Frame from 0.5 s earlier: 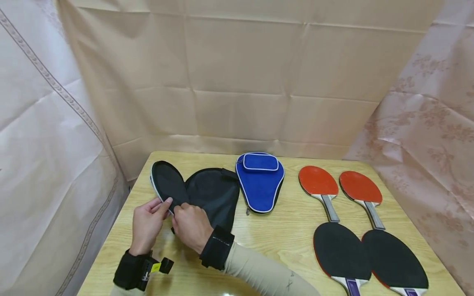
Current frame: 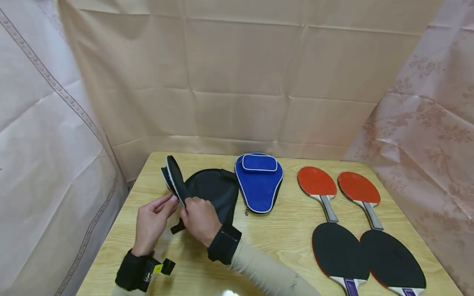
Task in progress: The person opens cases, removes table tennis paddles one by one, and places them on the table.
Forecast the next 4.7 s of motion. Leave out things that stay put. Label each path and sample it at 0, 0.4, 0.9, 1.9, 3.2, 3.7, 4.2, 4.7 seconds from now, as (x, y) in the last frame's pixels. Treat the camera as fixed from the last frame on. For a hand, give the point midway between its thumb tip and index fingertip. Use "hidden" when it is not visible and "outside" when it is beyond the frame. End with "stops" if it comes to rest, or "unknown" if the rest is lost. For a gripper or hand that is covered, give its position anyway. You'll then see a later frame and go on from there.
black paddle case with white piping: (189, 197) (203, 199) (208, 205) (209, 205) hidden (210, 200) (209, 191) (208, 182)
left hand: (175, 195) (179, 197) (181, 198) (184, 199) unknown
right hand: (187, 209) (212, 201) (228, 212) (229, 213) (238, 204) (241, 205) stops

